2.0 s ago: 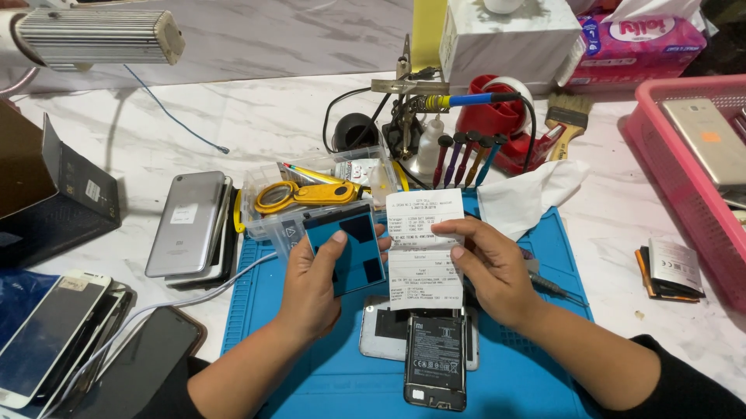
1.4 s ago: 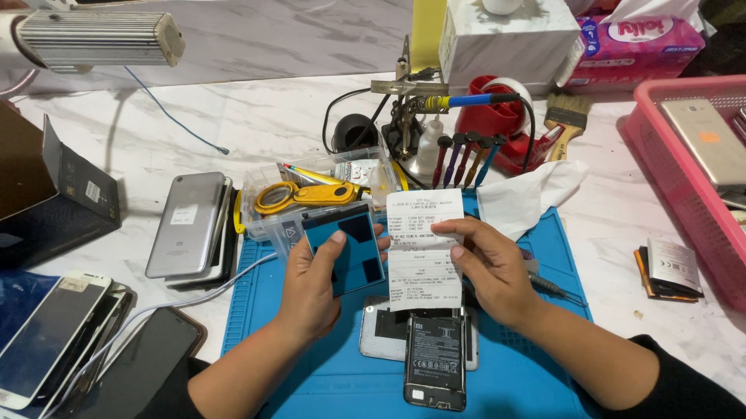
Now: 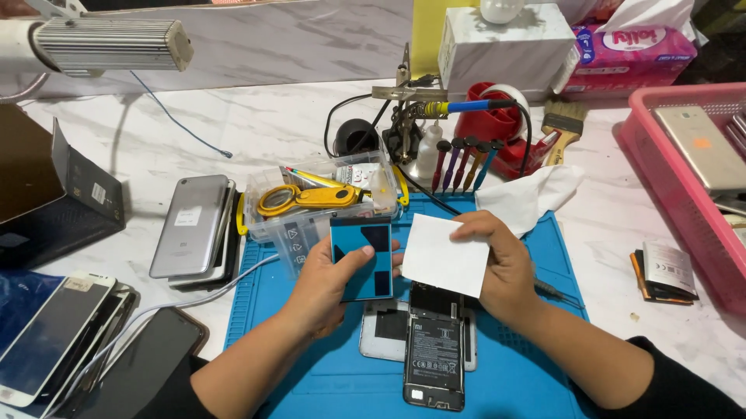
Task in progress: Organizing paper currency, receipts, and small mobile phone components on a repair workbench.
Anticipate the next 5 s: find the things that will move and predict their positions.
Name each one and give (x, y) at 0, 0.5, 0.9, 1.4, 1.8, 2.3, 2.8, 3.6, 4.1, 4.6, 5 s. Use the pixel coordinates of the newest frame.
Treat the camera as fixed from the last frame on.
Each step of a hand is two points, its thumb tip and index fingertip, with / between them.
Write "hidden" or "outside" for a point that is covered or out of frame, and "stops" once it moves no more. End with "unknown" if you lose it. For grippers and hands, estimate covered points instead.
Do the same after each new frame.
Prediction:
blue phone battery: (362, 260) (357, 258) (394, 274) (385, 246) (383, 259) (430, 261) (460, 219) (453, 216) (447, 232) (441, 240) (438, 238)
white paper receipt: (445, 256) (442, 238) (445, 235) (443, 228) (424, 246) (428, 229) (441, 197) (445, 189) (435, 205) (419, 219) (419, 215)
translucent plastic battery pouch: (303, 241) (303, 241) (303, 241) (303, 241) (303, 241) (303, 241) (348, 239) (352, 246) (364, 245) (369, 260) (373, 257)
left hand: (376, 248)/(382, 236) (354, 234)/(362, 224) (375, 273)/(366, 216) (372, 258)/(352, 212) (379, 255)/(374, 232) (393, 279)/(388, 228) (346, 258)/(370, 214) (340, 277)/(352, 207) (358, 266)/(360, 207) (353, 290)/(367, 233) (357, 285)/(369, 222)
right hand: (449, 257)/(460, 255) (463, 221)/(444, 208) (464, 225)/(459, 222) (450, 233)/(472, 201) (437, 255)/(432, 245) (426, 262)/(419, 238) (463, 222)/(464, 200) (462, 224)/(470, 211) (454, 234)/(463, 226) (448, 241)/(456, 237) (441, 245)/(445, 232)

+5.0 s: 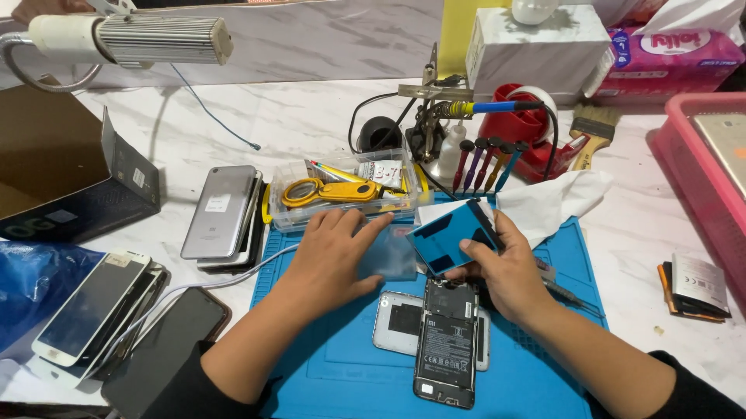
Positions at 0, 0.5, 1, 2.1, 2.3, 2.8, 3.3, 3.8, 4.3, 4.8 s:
blue phone battery: (455, 237) (444, 240) (412, 252) (413, 249) (414, 253) (415, 250) (414, 247) (413, 246) (414, 247) (420, 260)
white paper receipt: (437, 213) (450, 208) (462, 238) (469, 254) (468, 257) (466, 252) (457, 243) (449, 243) hidden hidden
translucent plastic battery pouch: (389, 253) (395, 252) (398, 252) (401, 249) (402, 252) (402, 250) (406, 247) (406, 246) (407, 247) (417, 257)
left hand: (373, 279)/(387, 218) (392, 277)/(401, 204) (393, 274)/(403, 207) (393, 264)/(403, 213) (395, 266)/(406, 219) (397, 261)/(409, 220) (396, 259)/(409, 216) (394, 259)/(409, 217) (395, 257)/(411, 220) (404, 272)/(425, 236)
right hand: (458, 244)/(462, 231) (461, 243)/(461, 224) (480, 231)/(456, 233) (459, 242)/(451, 242) (455, 241)/(448, 238) (454, 246)/(433, 237) (452, 246)/(457, 232) (449, 242)/(448, 234) (446, 247)/(443, 242) (435, 264)/(435, 255)

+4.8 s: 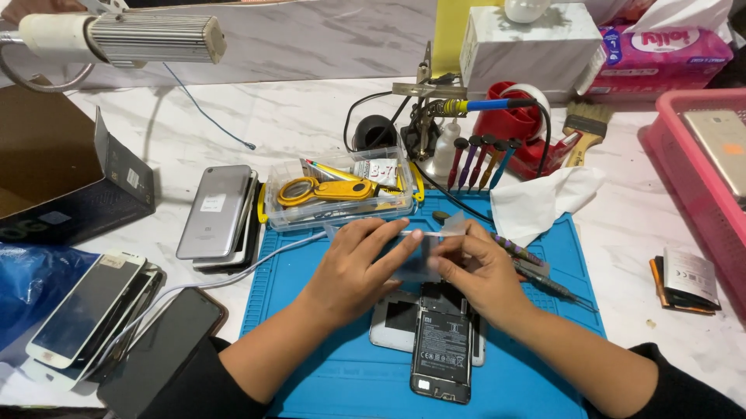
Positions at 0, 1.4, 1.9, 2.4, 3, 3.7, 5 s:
translucent plastic battery pouch: (413, 255) (403, 289) (401, 299) (403, 295) (420, 275) (420, 258) (419, 265)
left hand: (401, 270)/(420, 233) (398, 238)/(419, 280) (402, 240)/(414, 278) (397, 240)/(415, 278) (417, 261)/(427, 263) (403, 256)/(411, 246) (390, 254)/(386, 259)
right hand: (431, 261)/(431, 253) (434, 254)/(435, 247) (434, 273)/(424, 268) (435, 271)/(422, 271) (457, 233)/(445, 244) (466, 225)/(463, 237) (459, 252)/(463, 222)

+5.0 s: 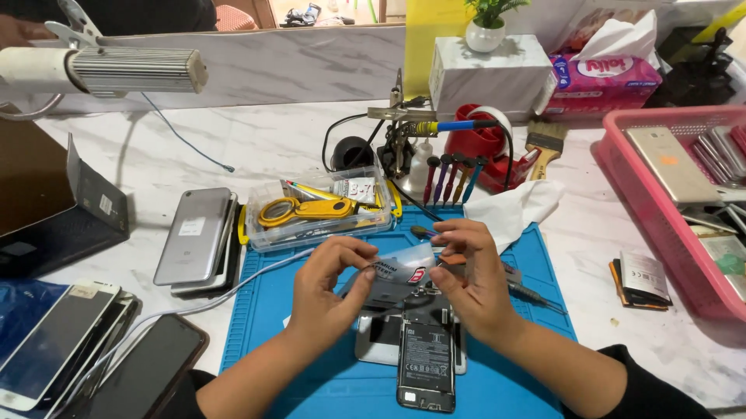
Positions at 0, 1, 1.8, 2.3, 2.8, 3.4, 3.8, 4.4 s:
translucent plastic battery pouch: (399, 277) (400, 289) (388, 290) (387, 296) (384, 298) (387, 292) (383, 313) (390, 357)
left hand: (371, 268)/(367, 273) (389, 285)/(373, 283) (386, 286)/(384, 254) (384, 281)/(380, 238) (369, 274)/(366, 238) (381, 277)/(379, 261) (374, 292)/(389, 282) (400, 348)/(407, 334)
right hand: (436, 262)/(437, 235) (417, 273)/(411, 270) (409, 287)/(406, 268) (410, 291)/(388, 265) (399, 288)/(392, 270) (408, 278)/(403, 274) (414, 291)/(415, 293) (415, 320)/(417, 276)

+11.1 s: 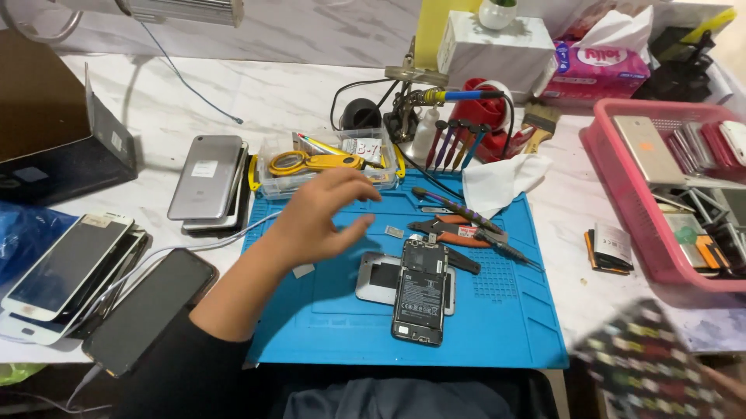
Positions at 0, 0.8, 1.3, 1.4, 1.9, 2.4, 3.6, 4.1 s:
black wallet with colorful pattern: (647, 364) (501, 287) (540, 284) (542, 284) (523, 280) (513, 294) stops
left hand: (368, 211)/(375, 194) (452, 307)/(462, 305) (479, 307)/(507, 250) (470, 313)/(508, 238) (448, 273)/(473, 215) (426, 299)/(441, 305) (451, 306)/(486, 255) (455, 296)/(502, 228)
right hand: (714, 381)/(702, 337) (519, 358)/(534, 301) (609, 311)/(612, 288) (612, 309)/(613, 287) (622, 283)/(618, 268) (607, 287)/(597, 272) (502, 335)/(523, 283) (559, 276)/(534, 260)

